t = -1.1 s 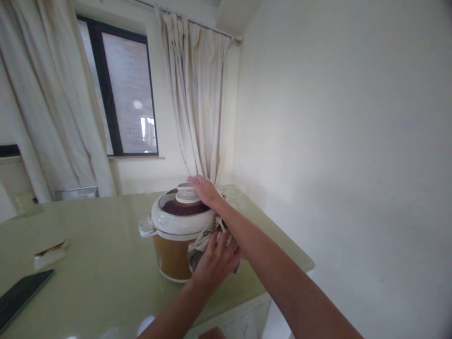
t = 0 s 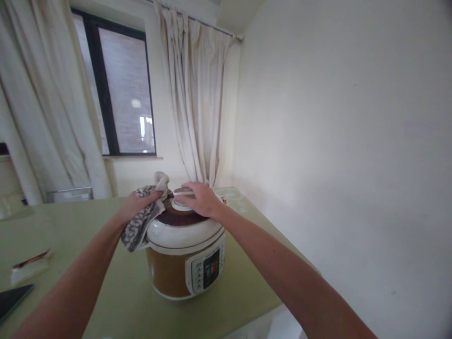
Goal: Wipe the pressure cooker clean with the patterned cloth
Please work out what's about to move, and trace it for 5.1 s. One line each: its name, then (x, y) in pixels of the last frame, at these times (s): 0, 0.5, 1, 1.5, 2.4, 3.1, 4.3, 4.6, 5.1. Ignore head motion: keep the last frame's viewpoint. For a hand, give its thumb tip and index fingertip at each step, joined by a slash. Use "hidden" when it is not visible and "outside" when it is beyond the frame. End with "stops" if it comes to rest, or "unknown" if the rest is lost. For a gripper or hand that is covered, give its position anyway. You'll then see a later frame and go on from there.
gray and white patterned cloth: (145, 214) (134, 252) (130, 254) (157, 201) (176, 196) (129, 233) (161, 209) (171, 202) (154, 199)
brown and white pressure cooker: (186, 243) (188, 255) (192, 265) (188, 260) (188, 254) (190, 255) (188, 259) stops
left hand: (164, 193)/(161, 196) (146, 244)/(137, 232) (147, 240)/(145, 222) (171, 199)/(169, 192) (195, 186)/(190, 188) (146, 213)/(143, 220) (180, 194)/(180, 193) (194, 188)/(192, 188) (168, 195)/(169, 200)
right hand: (172, 197)/(178, 189) (168, 207)/(176, 198) (182, 182)/(177, 197) (195, 174)/(185, 187) (197, 175)/(198, 171) (193, 172)/(188, 194) (201, 172)/(190, 191) (197, 173)/(187, 191) (187, 176)/(184, 196)

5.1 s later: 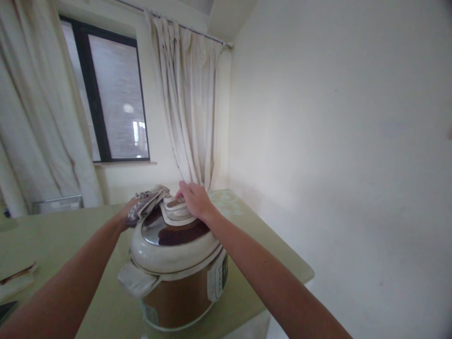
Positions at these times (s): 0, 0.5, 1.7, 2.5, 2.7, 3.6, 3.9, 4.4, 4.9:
gray and white patterned cloth: (146, 203) (119, 249) (178, 244) (160, 338) (205, 312) (198, 187) (199, 185) (202, 207) (205, 186)
left hand: (160, 199)/(162, 204) (132, 239)/(140, 229) (199, 250)/(196, 236) (160, 296)/(170, 258) (200, 327)/(210, 281) (163, 240)/(170, 221) stops
right hand: (178, 179)/(176, 200) (178, 177)/(175, 200) (199, 167)/(188, 183) unknown

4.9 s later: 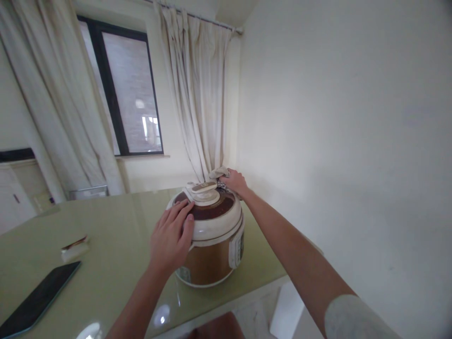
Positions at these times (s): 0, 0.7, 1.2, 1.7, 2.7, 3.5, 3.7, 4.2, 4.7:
gray and white patterned cloth: (220, 175) (201, 208) (157, 199) (187, 205) (210, 174) (187, 269) (192, 232) (188, 195) (158, 209)
left hand: (190, 215)/(194, 203) (175, 213)/(173, 201) (169, 217)/(163, 209) (185, 216)/(168, 206) (175, 215)/(169, 207) (156, 269)/(158, 246) (172, 277)/(155, 249) (181, 206)/(179, 193) (174, 217)/(171, 211)
right hand: (219, 177)/(222, 173) (201, 215)/(207, 199) (150, 203)/(153, 192) (193, 210)/(194, 196) (211, 178)/(209, 174) (194, 273)/(192, 254) (193, 232)/(196, 209) (195, 173)/(193, 164) (191, 182)/(193, 187)

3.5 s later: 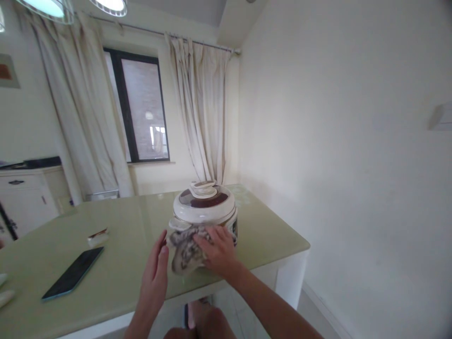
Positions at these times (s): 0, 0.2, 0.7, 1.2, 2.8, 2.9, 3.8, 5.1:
gray and white patterned cloth: (190, 248) (194, 217) (191, 191) (167, 204) (166, 226) (166, 239) (212, 230) (174, 193)
left hand: (167, 244)/(167, 230) (179, 248)/(166, 228) (186, 199)/(185, 190) (180, 209)/(177, 206) (176, 213)/(177, 213) (172, 229)/(174, 228) (223, 230)/(229, 225) (182, 191)/(179, 194)
right hand: (196, 251)/(194, 236) (195, 218)/(197, 200) (197, 173)/(196, 166) (194, 181)/(195, 186) (200, 171)/(196, 182) (200, 170)/(196, 182) (201, 174)/(197, 182) (198, 175)/(197, 186)

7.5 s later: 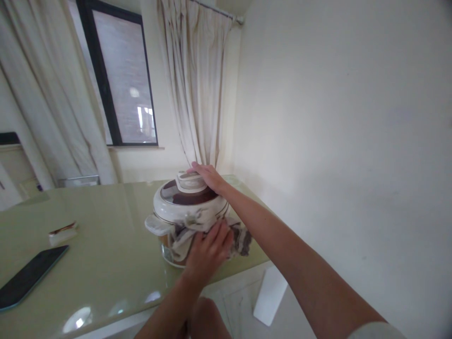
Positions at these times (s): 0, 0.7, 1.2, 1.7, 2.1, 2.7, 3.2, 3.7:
gray and white patterned cloth: (206, 234) (199, 230) (166, 198) (144, 223) (146, 194) (152, 186) (192, 198) (205, 211)
left hand: (219, 240)/(229, 231) (224, 230)/(229, 223) (173, 198)/(167, 201) (156, 203)/(157, 204) (157, 188)/(157, 190) (163, 184)/(160, 185) (196, 207)/(194, 199) (203, 215)/(204, 195)
right hand: (192, 162)/(185, 173) (191, 162)/(184, 174) (186, 179)/(185, 174) (183, 179)/(185, 175) (188, 168)/(185, 174) (194, 158)/(188, 171) (198, 156)/(192, 168) (228, 236)/(208, 218)

